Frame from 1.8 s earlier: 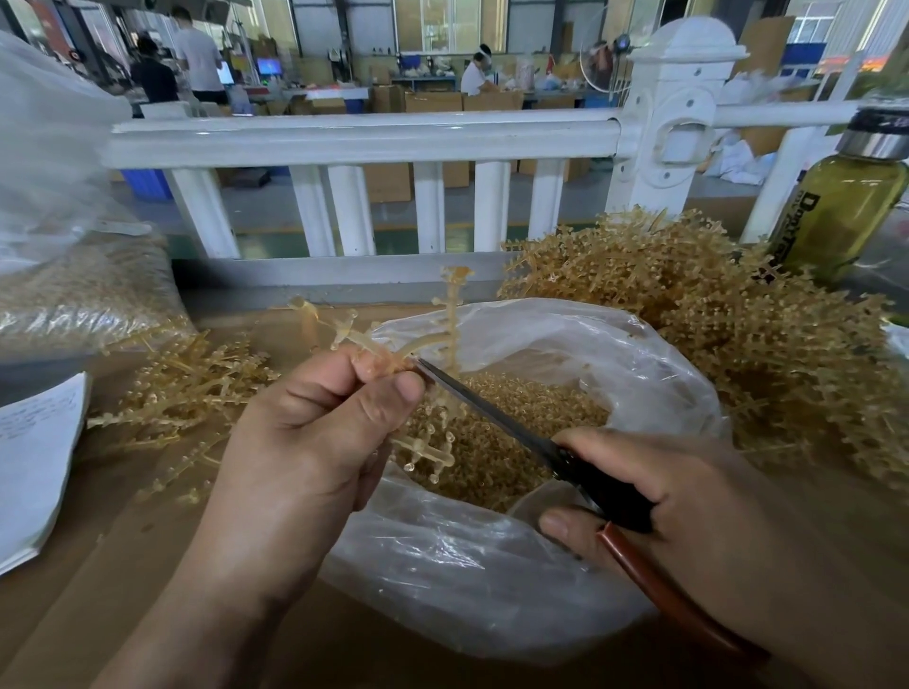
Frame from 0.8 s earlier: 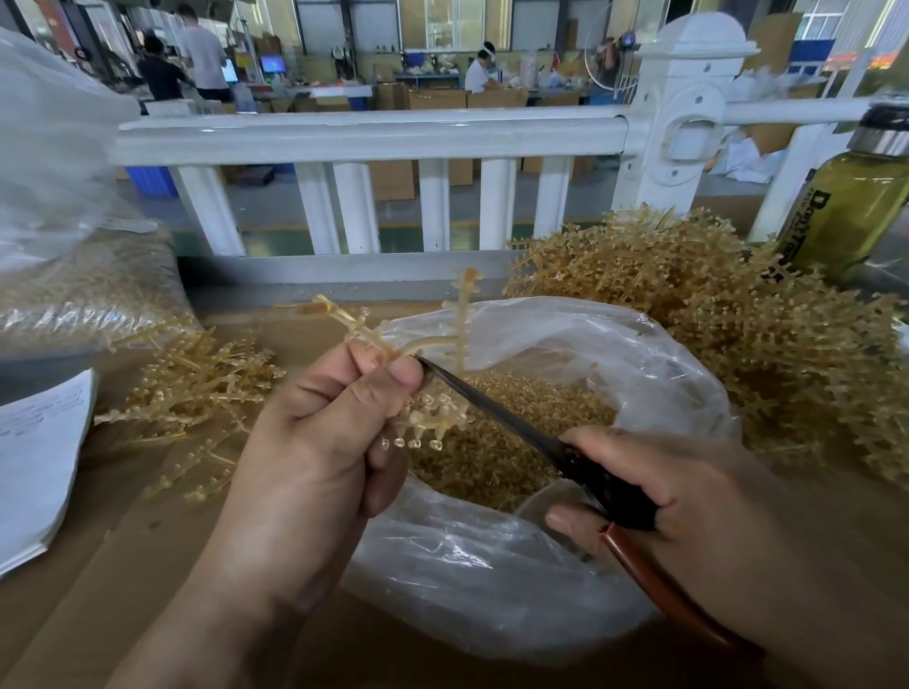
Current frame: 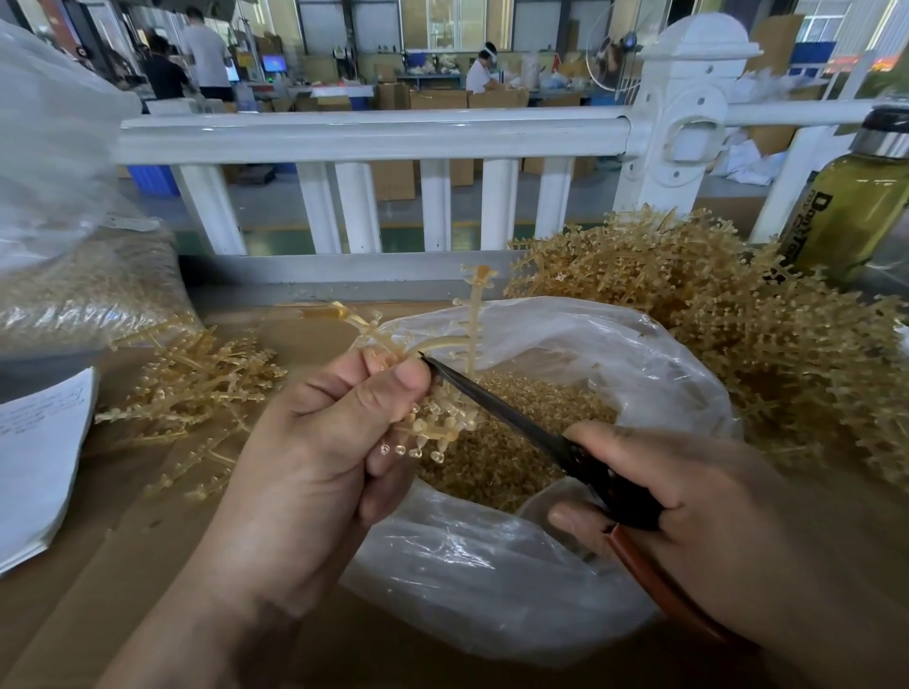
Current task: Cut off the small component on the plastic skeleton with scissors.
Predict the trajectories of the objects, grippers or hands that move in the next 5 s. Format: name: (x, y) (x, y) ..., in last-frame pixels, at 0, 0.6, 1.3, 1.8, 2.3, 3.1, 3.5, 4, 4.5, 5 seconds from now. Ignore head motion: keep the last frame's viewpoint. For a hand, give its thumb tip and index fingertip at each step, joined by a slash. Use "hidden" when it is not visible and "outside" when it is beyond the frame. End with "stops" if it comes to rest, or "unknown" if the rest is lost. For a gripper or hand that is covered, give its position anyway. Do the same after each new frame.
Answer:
amber branched plastic skeleton: (416, 362) (423, 366) (420, 367) (422, 366) (437, 372) (437, 375) (431, 379) (448, 385) stops
left hand: (432, 378)/(415, 409) (425, 380)/(396, 412) (421, 383)/(392, 412) (430, 375)/(419, 381) (412, 365)/(432, 394) (423, 369)/(418, 381) (420, 367)/(420, 381) (440, 375)/(443, 390) (439, 374)/(448, 390) (445, 370)/(435, 396)
right hand: (558, 512)/(561, 446) (559, 520)/(559, 464) (568, 514)/(578, 490) (554, 510)/(558, 475) (551, 514)/(547, 469) (555, 525)/(545, 458) (552, 528)/(549, 469) (555, 519)/(559, 457) (560, 509)/(561, 445) (557, 503)/(552, 462)

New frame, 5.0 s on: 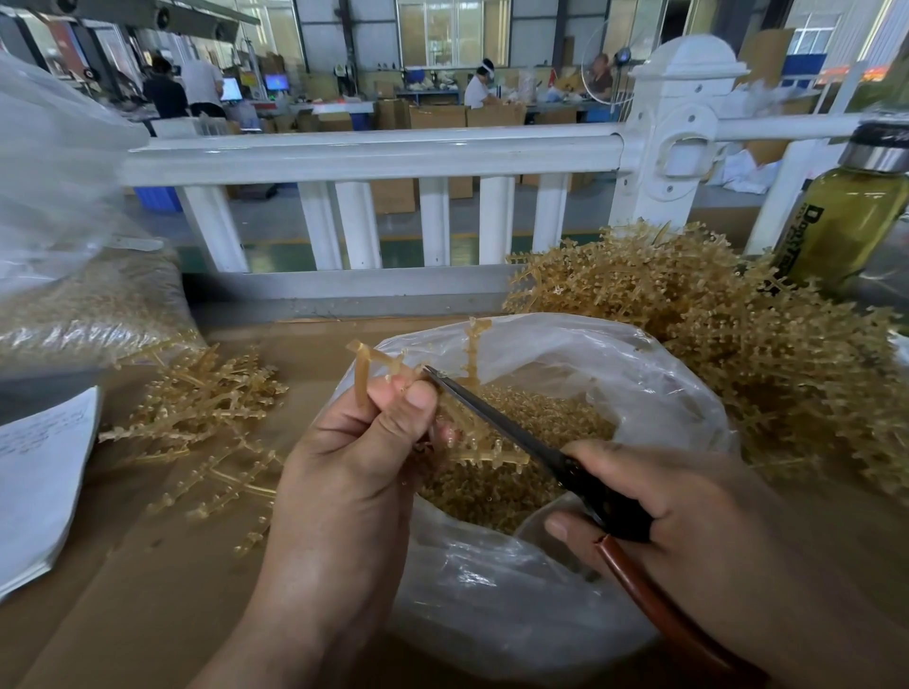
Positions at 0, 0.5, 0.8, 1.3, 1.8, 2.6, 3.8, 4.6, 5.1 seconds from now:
amber branched plastic skeleton: (443, 403) (445, 408) (448, 422) (444, 421) (452, 426) (463, 428) (465, 439) stops
left hand: (440, 390)/(430, 416) (433, 392)/(432, 431) (426, 390)/(422, 410) (418, 387)/(436, 427) (425, 391)/(446, 433) (438, 393)/(452, 438) (442, 390)/(438, 425) (423, 384)/(448, 415) (427, 393)/(444, 428)
right hand: (552, 521)/(547, 479) (553, 525)/(561, 495) (553, 541)/(554, 490) (552, 544)/(549, 474) (554, 543)/(559, 455) (565, 530)/(567, 477) (563, 541)/(581, 510) (554, 535)/(558, 484) (552, 537)/(556, 457)

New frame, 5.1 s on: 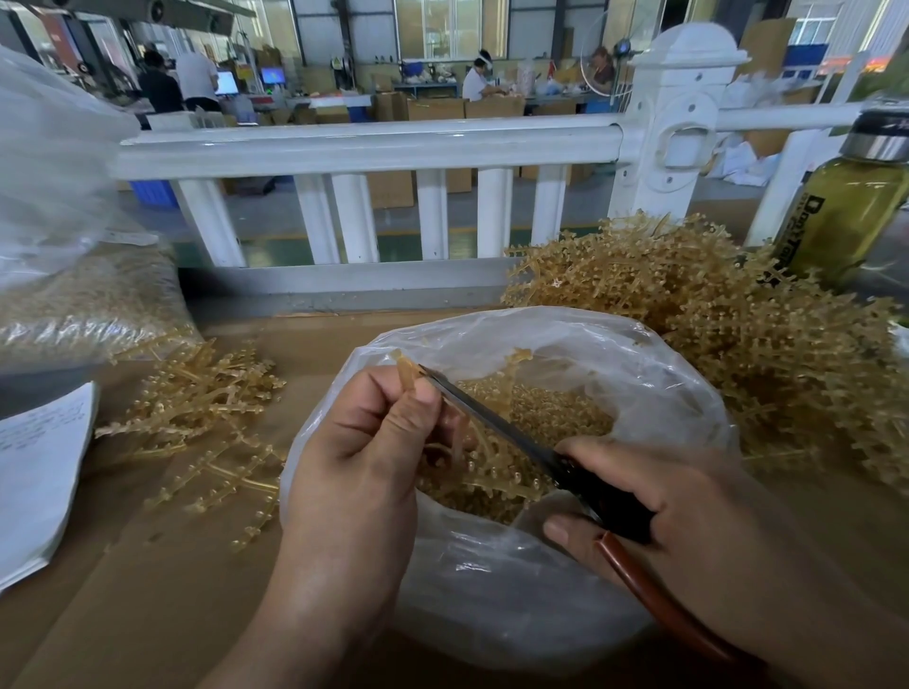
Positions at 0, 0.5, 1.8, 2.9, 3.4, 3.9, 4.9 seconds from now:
black scissors with red-brown handles: (572, 476) (574, 472) (584, 471) (670, 410) (690, 400) (709, 390) (580, 466)
amber branched plastic skeleton: (462, 433) (464, 430) (477, 438) (551, 468) (560, 437) (569, 407) (370, 337)
left hand: (425, 384)/(442, 420) (420, 376)/(441, 416) (441, 387)/(452, 431) (520, 410)/(518, 402) (609, 555)/(592, 474) (576, 480)/(534, 455) (387, 363)/(384, 369)
right hand: (551, 529)/(555, 449) (556, 525)/(562, 464) (569, 511)/(580, 485) (586, 447)/(585, 400) unknown

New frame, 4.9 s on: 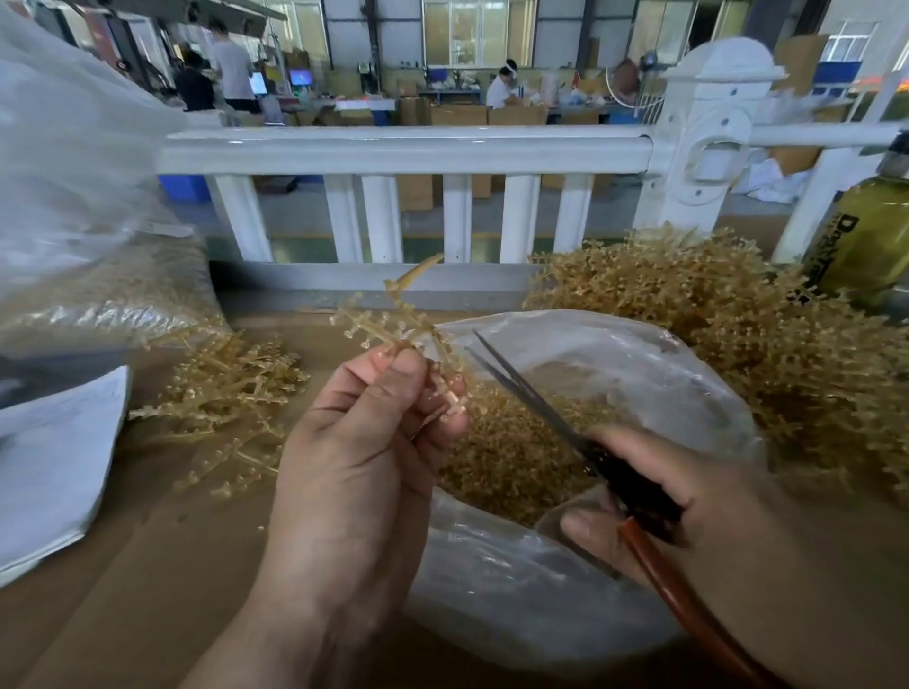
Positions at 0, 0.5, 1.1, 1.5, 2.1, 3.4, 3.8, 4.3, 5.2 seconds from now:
black scissors with red-brown handles: (608, 469) (583, 486) (591, 482) (594, 476) (613, 474) (599, 484) stops
amber branched plastic skeleton: (406, 332) (397, 331) (422, 337) (417, 335) (397, 337) (437, 340) (437, 339) (431, 340) (438, 343)
left hand: (421, 358)/(419, 364) (411, 356)/(407, 371) (434, 363)/(432, 381) (429, 363)/(430, 368) (396, 351)/(394, 345) (434, 366)/(434, 372) (435, 362)/(443, 371) (428, 364)/(438, 357) (432, 366)/(449, 370)
right hand: (576, 550)/(559, 430) (541, 564)/(540, 441) (556, 549)/(556, 478) (563, 529)/(567, 467) (582, 540)/(569, 456) (570, 548)/(575, 488) (570, 536)/(575, 496) (566, 533)/(591, 517) (572, 532)/(615, 528)

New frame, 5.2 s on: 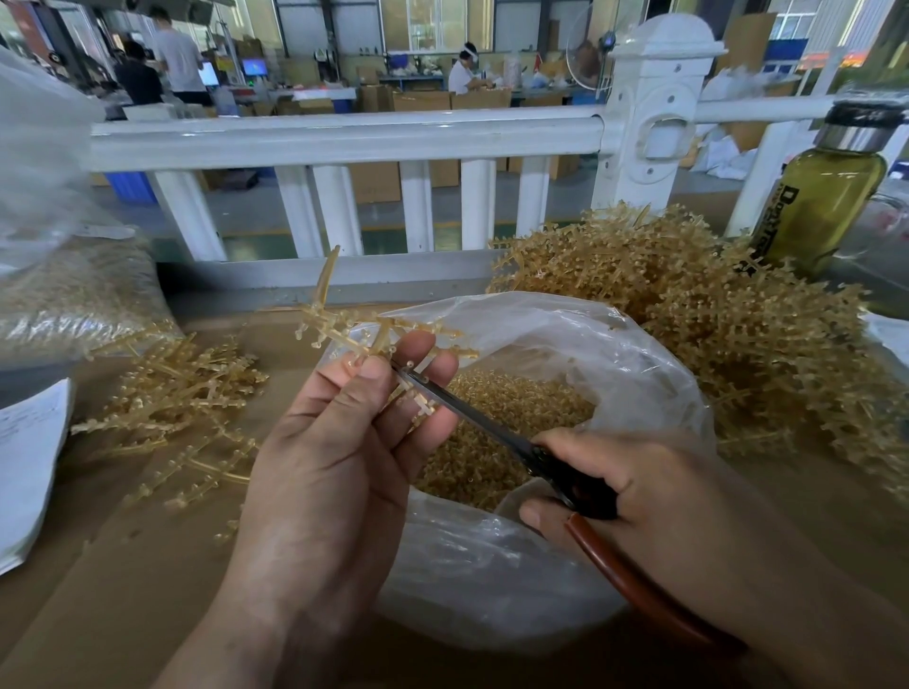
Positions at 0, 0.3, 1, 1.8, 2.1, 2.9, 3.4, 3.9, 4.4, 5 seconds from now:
amber branched plastic skeleton: (378, 334) (379, 333) (388, 334) (382, 331) (386, 332) (396, 334) (385, 332) (390, 334) (398, 337) (400, 339)
left hand: (376, 358)/(388, 360) (378, 356)/(396, 348) (384, 358)/(409, 358) (377, 356)/(397, 353) (384, 357)/(407, 352) (396, 367)/(408, 364) (388, 358)/(418, 355) (395, 362)/(405, 375) (401, 370)/(414, 371) (398, 364)/(415, 369)
right hand: (523, 513)/(566, 505) (520, 510)/(563, 497) (527, 510)/(562, 489) (525, 507)/(566, 496) (527, 506)/(581, 501) (528, 513)/(551, 471) (528, 515)/(543, 466) (530, 517)/(539, 465) (527, 506)/(539, 465) (528, 510)/(555, 490)

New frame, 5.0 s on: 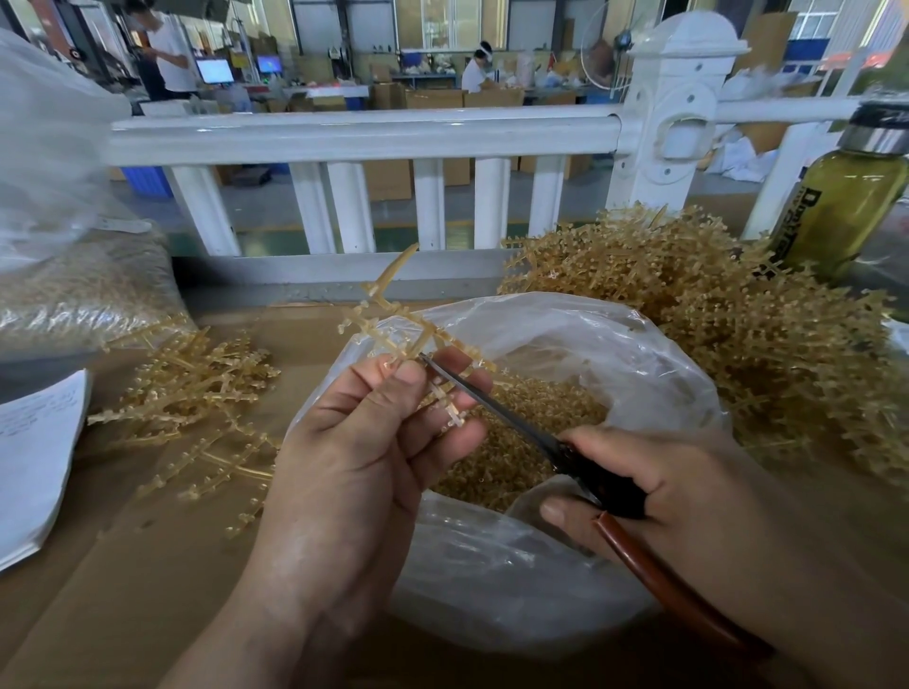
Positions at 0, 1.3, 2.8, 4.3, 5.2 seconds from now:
amber branched plastic skeleton: (418, 338) (413, 341) (387, 340) (407, 345) (408, 348)
left hand: (415, 363)/(433, 368) (409, 367)/(438, 361) (411, 378)/(398, 375) (417, 371)/(422, 383) (422, 373)/(426, 384)
right hand: (544, 513)/(570, 494) (543, 518)/(572, 499) (556, 536)/(551, 486) (537, 517)/(544, 445) (530, 517)/(531, 458)

